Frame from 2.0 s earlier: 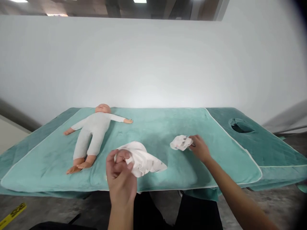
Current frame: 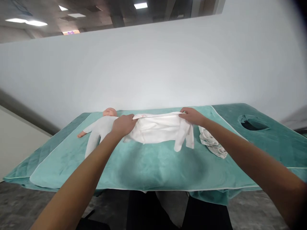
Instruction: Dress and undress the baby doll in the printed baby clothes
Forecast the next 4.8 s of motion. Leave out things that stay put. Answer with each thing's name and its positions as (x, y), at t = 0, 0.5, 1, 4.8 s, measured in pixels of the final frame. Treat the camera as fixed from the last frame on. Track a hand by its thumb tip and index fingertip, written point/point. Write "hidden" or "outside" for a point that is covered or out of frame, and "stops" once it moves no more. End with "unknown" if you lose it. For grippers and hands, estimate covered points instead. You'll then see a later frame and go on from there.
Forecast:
printed baby shirt: (158, 128) (154, 126) (153, 121) (131, 130)
left hand: (138, 116)/(134, 121) (143, 120)/(142, 121) (153, 127)/(155, 122) (97, 125)/(101, 125)
right hand: (180, 114)/(181, 116) (170, 117)/(172, 117) (169, 120)/(170, 116) (113, 118)/(114, 117)

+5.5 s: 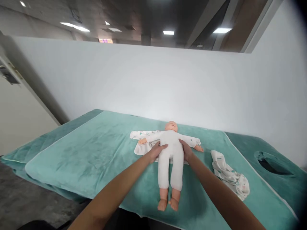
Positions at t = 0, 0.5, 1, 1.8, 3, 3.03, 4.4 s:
baby doll: (171, 147) (168, 142) (172, 146) (172, 146) (165, 143) stops
printed baby shirt: (150, 144) (153, 146) (152, 146) (156, 141) (159, 132) (159, 134) (156, 141)
left hand: (170, 144)/(167, 142) (155, 134)/(154, 135) (153, 134)/(151, 135) (158, 129)/(157, 130) (160, 125)/(161, 123) (159, 124)/(161, 122) (156, 132)/(161, 127)
right hand: (178, 140)/(175, 141) (168, 139)/(167, 135) (153, 139)/(153, 136) (181, 135)/(181, 137) (170, 140)/(173, 137) stops

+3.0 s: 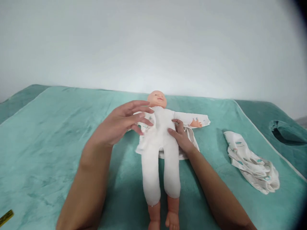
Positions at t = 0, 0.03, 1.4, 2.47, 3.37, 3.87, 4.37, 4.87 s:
baby doll: (161, 133) (162, 133) (162, 130) (160, 130) (164, 124) (178, 127) (180, 140) (172, 135)
printed baby shirt: (148, 131) (148, 135) (144, 134) (139, 130) (148, 119) (148, 119) (177, 137) (192, 138)
left hand: (148, 114)/(151, 106) (145, 112)/(149, 105) (142, 121)/(150, 109) (147, 111)/(147, 116) (173, 142)/(172, 142) (187, 118)/(193, 110) (180, 115)/(182, 109) (175, 115)/(176, 114)
right hand: (169, 129)/(172, 122) (169, 129)/(172, 121) (170, 128)/(171, 121) (170, 128)/(171, 121) (169, 131)/(170, 119) (173, 132)/(169, 125) (185, 123)/(183, 121) (209, 109)/(203, 116)

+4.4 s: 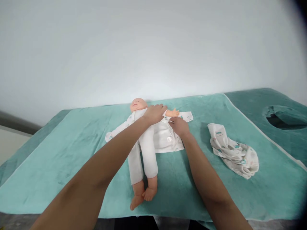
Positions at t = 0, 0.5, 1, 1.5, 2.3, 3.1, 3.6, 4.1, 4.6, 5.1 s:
baby doll: (142, 133) (140, 131) (140, 134) (141, 139) (124, 200) stops
printed baby shirt: (166, 135) (169, 133) (163, 132) (147, 128) (148, 133) stops
printed baby pants: (233, 152) (233, 152) (233, 152) (233, 152) (233, 152) (154, 138) (130, 148) (133, 163) (130, 176) (107, 177)
right hand: (170, 122)/(170, 121) (179, 107)/(178, 114) (159, 117)/(159, 110) (144, 135)/(138, 122) (202, 158)/(197, 150) (148, 134)/(162, 139) (134, 171)/(128, 165) (94, 176)/(102, 163) (84, 219)/(108, 185) outside/(104, 221)

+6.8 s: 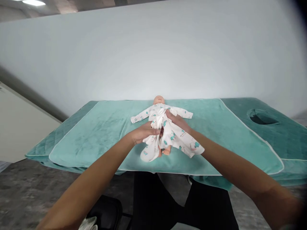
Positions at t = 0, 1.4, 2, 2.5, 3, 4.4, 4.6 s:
baby doll: (159, 110) (159, 110) (159, 110) (159, 110) (159, 110) (159, 110) (147, 106)
printed baby pants: (166, 136) (156, 130) (156, 161) (159, 155) (161, 147) (158, 134) (155, 130)
left hand: (162, 134)/(166, 129) (154, 118)/(158, 111) (163, 151)/(165, 149) (166, 147)/(168, 142) (167, 135)/(167, 132) (149, 120)/(153, 121) (150, 120)/(152, 117)
right hand: (164, 113)/(160, 118) (161, 126)/(155, 125) (166, 148)/(163, 150) (167, 144)/(167, 143) (172, 136)/(170, 134) (171, 122)/(174, 128) (161, 115)/(168, 121)

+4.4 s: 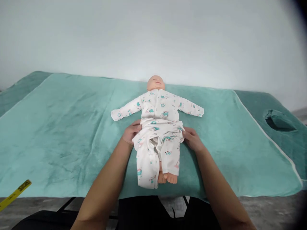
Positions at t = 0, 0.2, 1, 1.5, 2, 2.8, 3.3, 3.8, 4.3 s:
printed baby pants: (157, 148) (155, 145) (161, 151) (157, 153) (156, 152) (159, 149) (169, 179) (163, 173) (157, 162)
left hand: (143, 125)/(149, 123) (145, 125)/(147, 117) (150, 139)/(156, 128) (147, 147)/(154, 134) (151, 134)/(158, 130) (153, 142)/(155, 131) (168, 191)/(160, 174) (155, 170)/(151, 169) (147, 141)/(143, 146)
right hand: (181, 130)/(182, 136) (168, 122)/(179, 130) (165, 131)/(161, 126) (151, 127)/(152, 128) (159, 128)/(155, 123) (159, 134)/(153, 133) (160, 163)/(162, 155) (155, 151)/(157, 146) (161, 145)/(156, 137)

